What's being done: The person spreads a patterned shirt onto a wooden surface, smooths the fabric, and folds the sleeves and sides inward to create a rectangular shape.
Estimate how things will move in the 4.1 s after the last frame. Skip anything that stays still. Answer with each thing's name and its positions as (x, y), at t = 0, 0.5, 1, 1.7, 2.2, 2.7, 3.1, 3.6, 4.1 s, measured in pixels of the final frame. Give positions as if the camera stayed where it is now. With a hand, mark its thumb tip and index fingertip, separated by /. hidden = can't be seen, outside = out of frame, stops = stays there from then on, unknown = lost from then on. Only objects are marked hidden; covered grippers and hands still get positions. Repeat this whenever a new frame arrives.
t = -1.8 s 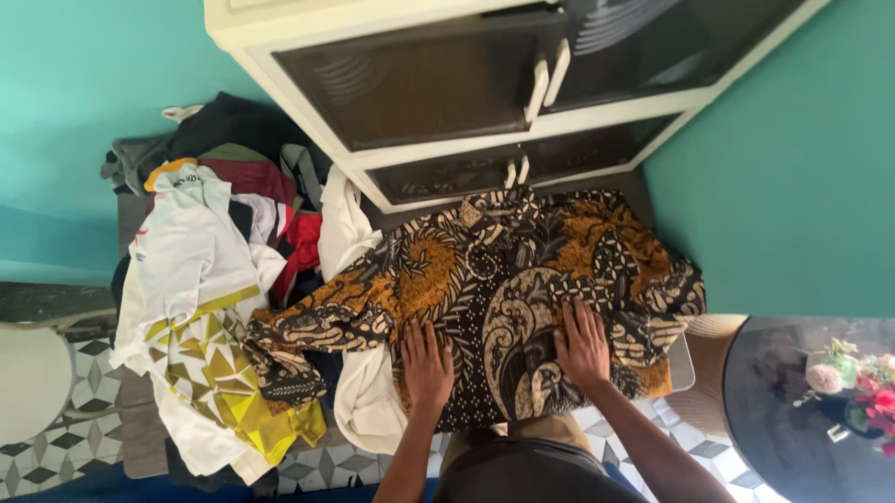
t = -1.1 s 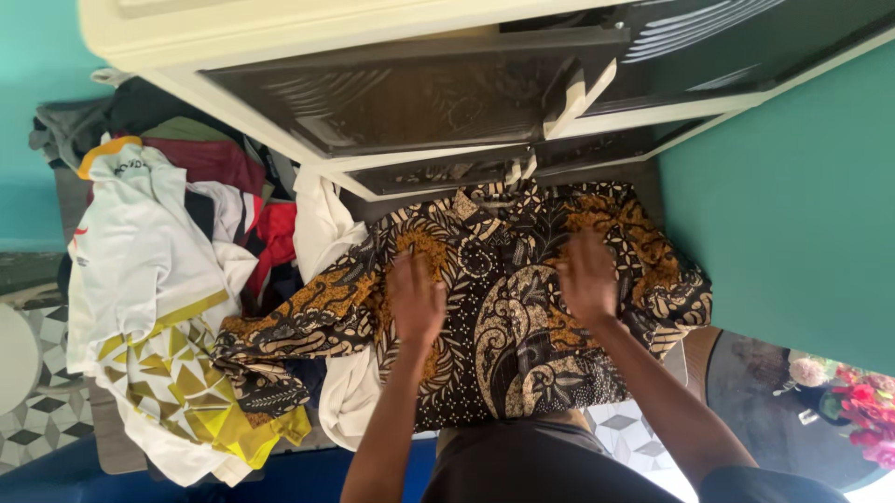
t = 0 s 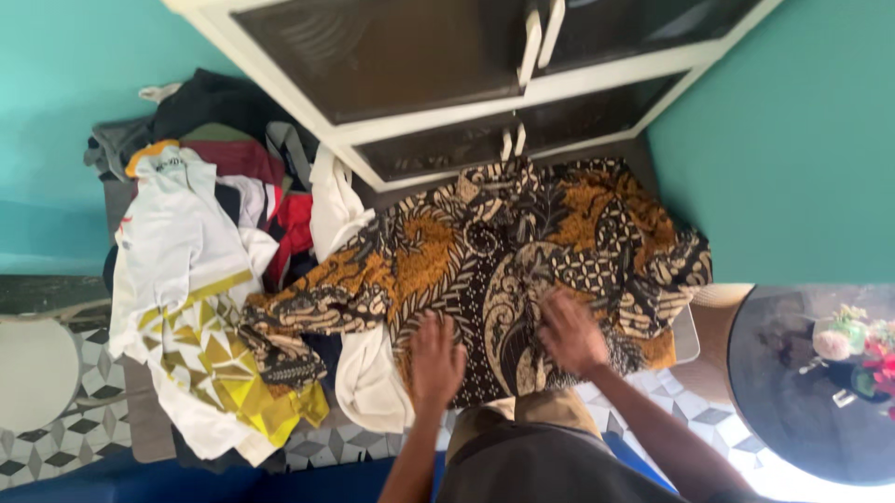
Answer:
left hand: (461, 344)/(444, 316) (497, 371)/(481, 339) (452, 376)/(436, 348) (308, 357)/(281, 366) (432, 313)/(404, 289) (457, 261)/(436, 240) (479, 254)/(461, 229) (484, 244)/(469, 219) (443, 250)/(420, 230)
right hand: (542, 330)/(540, 296) (524, 364)/(527, 330) (597, 347)/(606, 317) (592, 342)/(605, 314) (560, 341)/(566, 309) (566, 249)/(578, 223) (523, 259)/(524, 226) (526, 236)/(527, 208) (580, 225)/(590, 195)

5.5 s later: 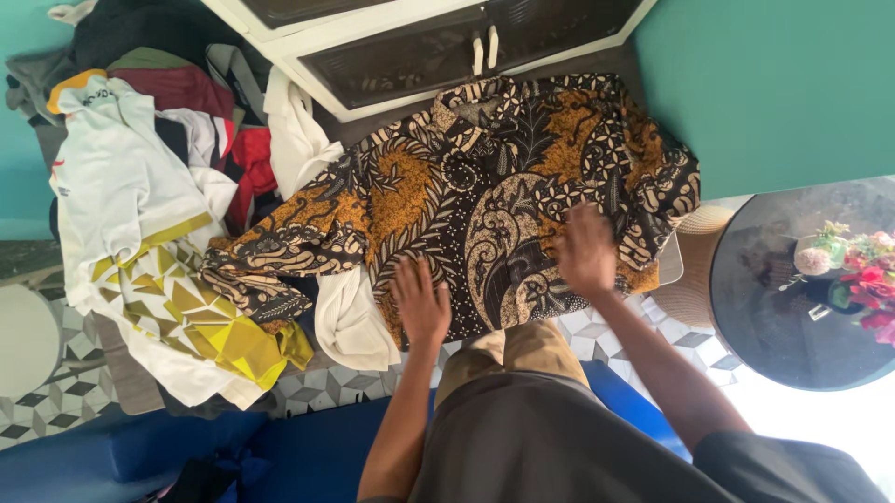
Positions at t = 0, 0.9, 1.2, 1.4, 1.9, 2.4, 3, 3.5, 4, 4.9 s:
black and orange patterned batik shirt: (487, 212) (490, 207) (493, 206) (493, 209) (489, 197) (437, 210) (402, 216) (393, 227) (415, 248) (522, 219)
left hand: (444, 282)/(420, 256) (447, 297)/(429, 270) (447, 292)/(429, 266) (452, 294)/(430, 268) (481, 227)/(489, 224) (342, 239)/(360, 235) (395, 245)/(385, 237) (437, 283)/(444, 266) (481, 356)/(508, 340) (309, 189)/(315, 178)
right hand: (562, 236)/(571, 208) (600, 256)/(626, 225) (640, 241)/(657, 223) (644, 231)/(651, 224) (510, 227)/(513, 218) (541, 165)/(570, 142) (452, 241)/(446, 236) (488, 192)/(475, 223) (465, 206)/(468, 208) (730, 166)/(744, 161)

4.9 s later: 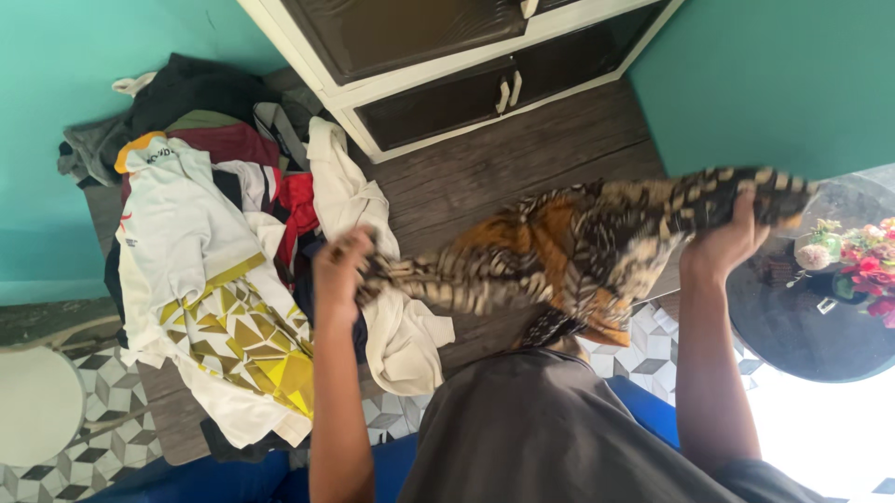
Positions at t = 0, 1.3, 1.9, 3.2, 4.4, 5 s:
black and orange patterned batik shirt: (566, 254) (583, 192) (579, 206) (583, 241) (555, 250) (546, 236)
left hand: (366, 242)/(368, 232) (578, 332)/(568, 314) (583, 321)/(579, 311) (518, 345)/(506, 336) (500, 339)/(474, 307) (380, 221)/(336, 228)
right hand: (747, 194)/(758, 188) (582, 317)/(589, 316) (601, 318)/(587, 307) (693, 296)/(682, 291) (609, 319)/(603, 303) (565, 297)/(563, 274)

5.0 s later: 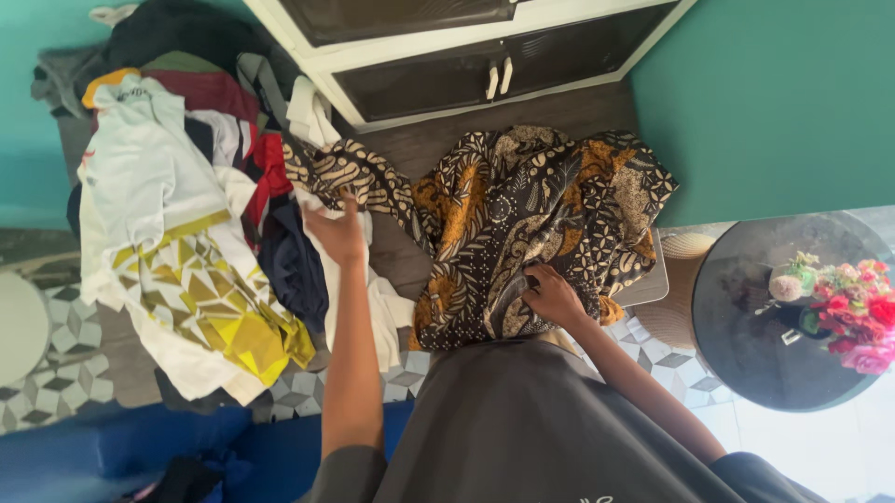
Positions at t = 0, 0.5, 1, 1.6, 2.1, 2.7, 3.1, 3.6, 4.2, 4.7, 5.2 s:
black and orange patterned batik shirt: (515, 231) (516, 224) (495, 224) (502, 244) (502, 236) (490, 207) (501, 215) (496, 239) (498, 234) (523, 238) (523, 248)
left hand: (352, 198)/(307, 201) (246, 195)/(240, 189) (374, 207)/(341, 184) (458, 168)/(445, 134) (448, 228)/(432, 211) (400, 165)/(383, 151) (468, 244)/(450, 214) (452, 283)/(437, 246) (595, 284)/(567, 279) (543, 297)/(521, 281) (525, 299)/(510, 279)
right hand: (526, 292)/(528, 270) (510, 291)/(512, 269) (520, 251)/(529, 225) (570, 171)/(577, 160) (582, 173)/(592, 189) (558, 124)/(558, 114) (609, 201)/(619, 182) (610, 280)/(635, 272) (602, 287)/(606, 297) (694, 297)/(686, 294) (709, 304)/(731, 285)

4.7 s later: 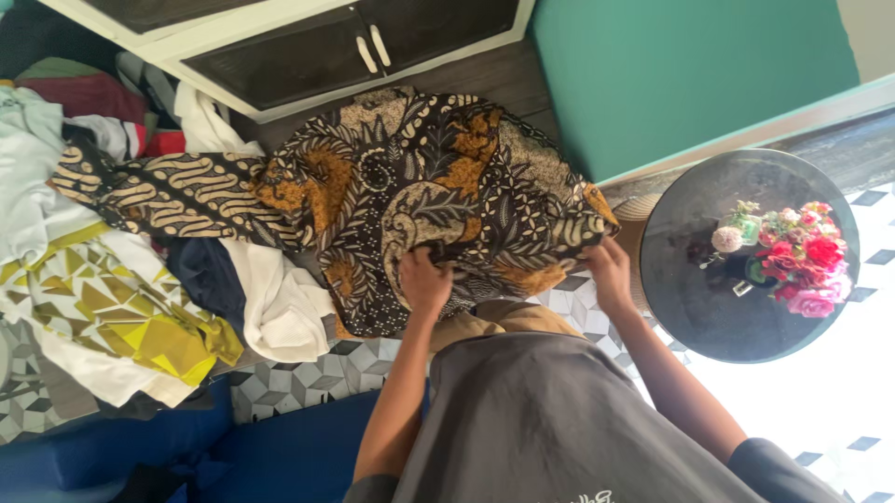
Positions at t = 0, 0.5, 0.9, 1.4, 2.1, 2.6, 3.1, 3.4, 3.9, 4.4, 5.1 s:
black and orange patterned batik shirt: (417, 207) (407, 214) (400, 226) (368, 238) (346, 226) (336, 220) (335, 222) (343, 225) (375, 216) (362, 212) (363, 216)
left hand: (448, 265)/(425, 251) (423, 268)/(404, 248) (384, 292)/(346, 274) (345, 308)/(307, 289) (429, 247)/(444, 220) (426, 260)/(421, 258) (397, 187)/(390, 160) (322, 190)/(311, 167) (289, 183)/(268, 159) (315, 229)/(294, 202) (313, 227)/(289, 202)
right hand: (592, 250)/(586, 248) (598, 254)/(617, 232) (499, 298)/(496, 275) (492, 218)/(499, 201) (458, 262)/(455, 250) (467, 268)/(466, 262) (509, 183)/(519, 162) (413, 244)/(411, 225) (472, 151)/(490, 126) (442, 241)/(450, 214) (544, 225)/(557, 216)

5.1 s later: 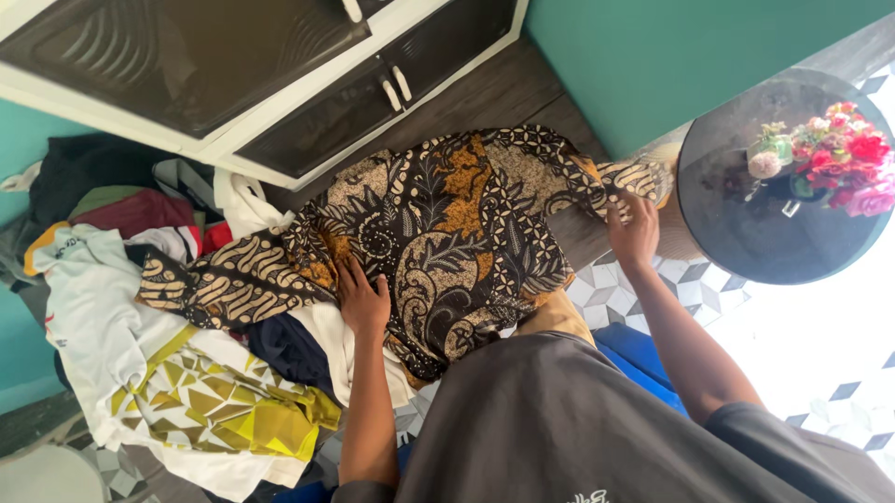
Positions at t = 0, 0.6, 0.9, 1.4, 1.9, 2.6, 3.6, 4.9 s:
black and orange patterned batik shirt: (427, 251) (433, 238) (435, 251) (453, 247) (451, 250) (447, 250) (452, 247) (478, 225)
left hand: (379, 275)/(349, 258) (438, 259)/(412, 235) (535, 268)/(529, 258) (605, 200)/(593, 212) (549, 213)/(559, 209) (563, 220)/(573, 211) (588, 229)/(592, 228) (397, 320)/(389, 313)
right hand: (607, 210)/(617, 197) (565, 245)/(567, 234) (602, 227)/(602, 214) (627, 225)/(631, 219) (718, 206)/(709, 201) (632, 217)/(622, 213) (695, 151)/(692, 136) (562, 203)/(570, 174)

